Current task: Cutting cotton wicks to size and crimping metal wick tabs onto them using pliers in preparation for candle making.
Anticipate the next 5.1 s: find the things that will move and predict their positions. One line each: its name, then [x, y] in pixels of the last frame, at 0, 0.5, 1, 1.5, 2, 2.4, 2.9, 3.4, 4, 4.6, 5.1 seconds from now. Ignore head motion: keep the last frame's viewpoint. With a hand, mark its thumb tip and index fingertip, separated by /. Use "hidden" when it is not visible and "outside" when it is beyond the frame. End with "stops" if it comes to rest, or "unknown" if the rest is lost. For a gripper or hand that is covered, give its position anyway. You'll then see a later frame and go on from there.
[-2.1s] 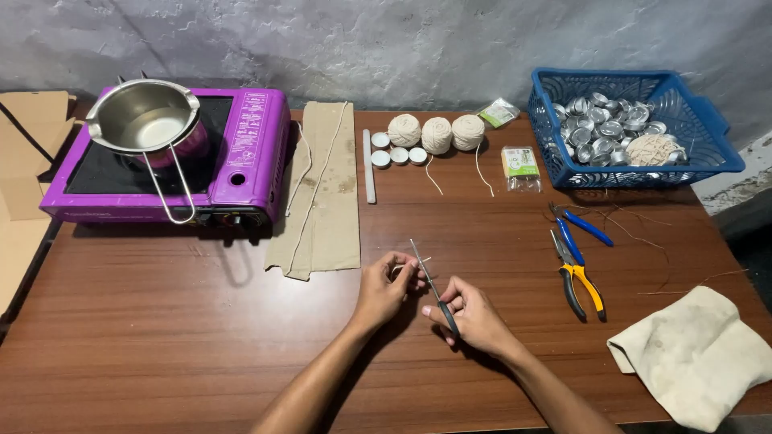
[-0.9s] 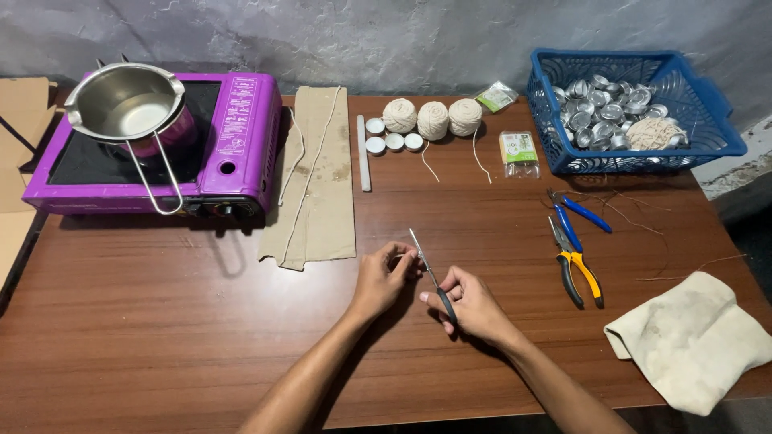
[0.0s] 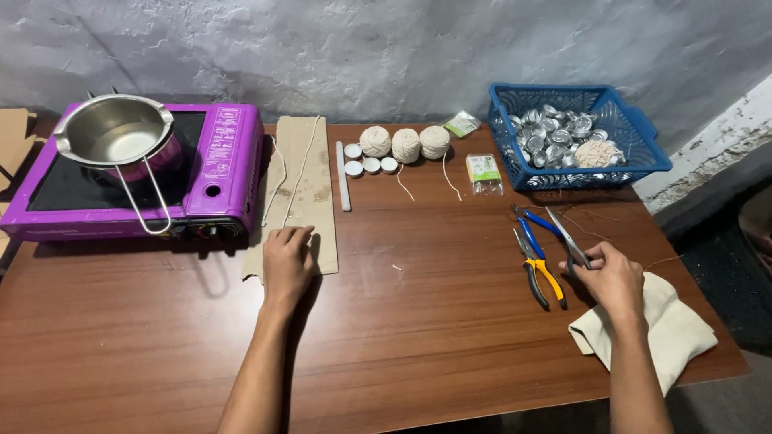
left hand: [309, 241]/[311, 228] [308, 250]/[316, 246] stops
right hand: [560, 264]/[584, 264] [560, 278]/[580, 271] [560, 262]/[569, 257] [487, 203]/[481, 193] [481, 193]/[482, 188] [477, 191]/[482, 188] [484, 191]/[485, 189] [487, 225]/[488, 223] [497, 206]/[487, 190] [494, 187]/[497, 186] [493, 194]/[498, 195]

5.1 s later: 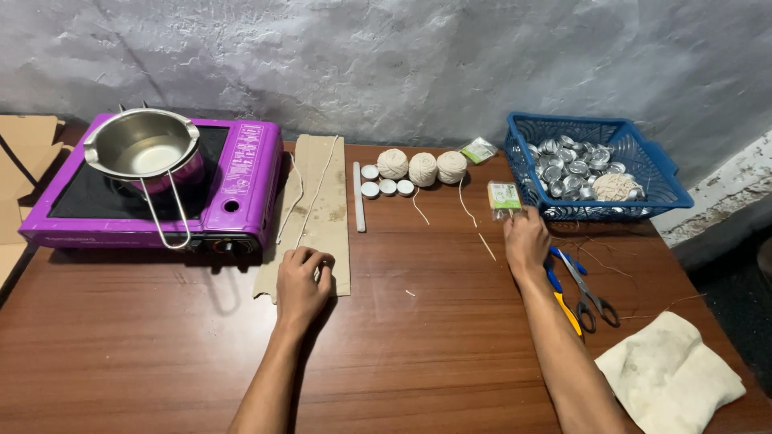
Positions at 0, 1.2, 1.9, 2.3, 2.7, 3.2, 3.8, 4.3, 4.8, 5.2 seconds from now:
wooden toothpick: [487, 246] [476, 258] [437, 276] [432, 279] [425, 264] [414, 263] [409, 266] stops
wooden toothpick: hidden [477, 256] [440, 274] [434, 282] [427, 264] [415, 266] stops
left hand: [324, 268]/[330, 265] [325, 269]/[328, 252] [378, 278]/[380, 265] [370, 281]/[378, 266] [372, 281]/[379, 265] [405, 268]/[403, 254] [400, 269]/[407, 260] [401, 272]/[409, 263] stops
right hand: [510, 223]/[514, 223] [486, 262]/[491, 261] [449, 281]/[452, 277] [444, 286]/[446, 281] [439, 271]/[442, 268] [424, 269]/[430, 265] [417, 271]/[418, 267] stops

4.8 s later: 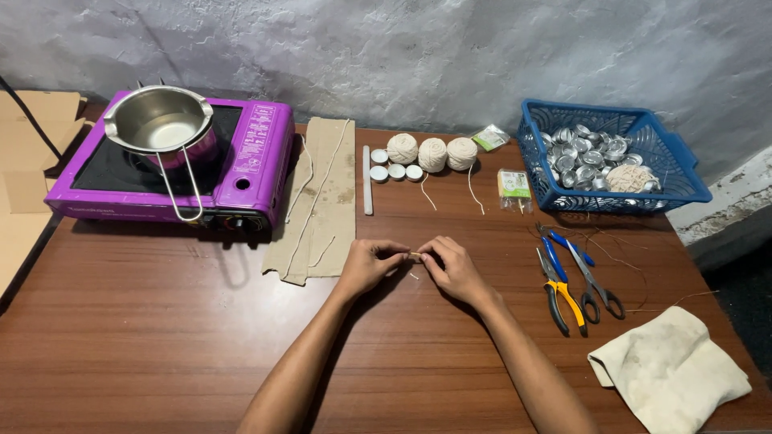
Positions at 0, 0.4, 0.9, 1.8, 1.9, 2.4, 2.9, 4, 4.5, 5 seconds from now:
short snippet of cotton wick: [414, 275] [414, 275] [414, 275] [440, 247] [442, 247] [440, 247] [439, 247] [419, 253] [420, 256] [419, 261]
left hand: [405, 257]/[412, 247] [408, 260]/[413, 248] [401, 251]/[404, 249] [404, 257]/[408, 255] [404, 257]/[408, 254] [407, 259]/[410, 257] [407, 260]/[409, 258] [409, 262]/[410, 260] [405, 260]/[408, 258] [406, 265]/[409, 265]
right hand: [423, 255]/[419, 254] [423, 255]/[420, 254] [432, 253]/[441, 240] [447, 250]/[448, 249] [448, 250]/[449, 249] [446, 250]/[446, 249] [447, 249]/[446, 248] [426, 255]/[427, 255] [427, 263]/[422, 253] [424, 267]/[417, 262]

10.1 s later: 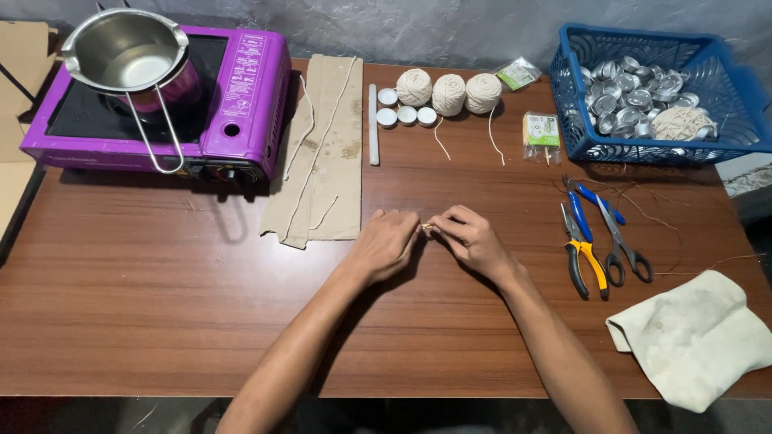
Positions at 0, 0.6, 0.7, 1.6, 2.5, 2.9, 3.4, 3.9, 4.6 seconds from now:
right hand: [433, 228]/[426, 221] [430, 230]/[424, 223] [431, 230]/[424, 223] [429, 230]/[422, 226] [430, 235]/[420, 227] [429, 234]/[420, 226] [430, 235]/[421, 227] [430, 232]/[423, 223] [509, 183]/[506, 206]

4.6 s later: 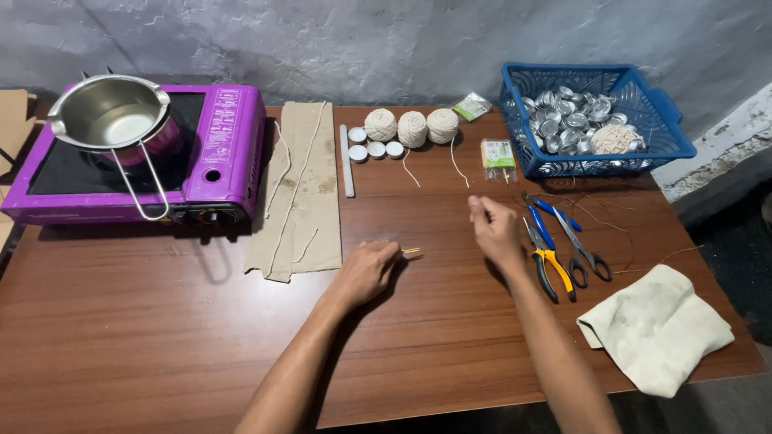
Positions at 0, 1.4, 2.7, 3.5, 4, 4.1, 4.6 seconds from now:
right hand: [473, 202]/[473, 222] [547, 170]/[547, 168] [432, 247]/[431, 231] [428, 252]/[421, 246] [427, 251]/[420, 245] [426, 251]/[420, 245] [447, 238]/[450, 222]

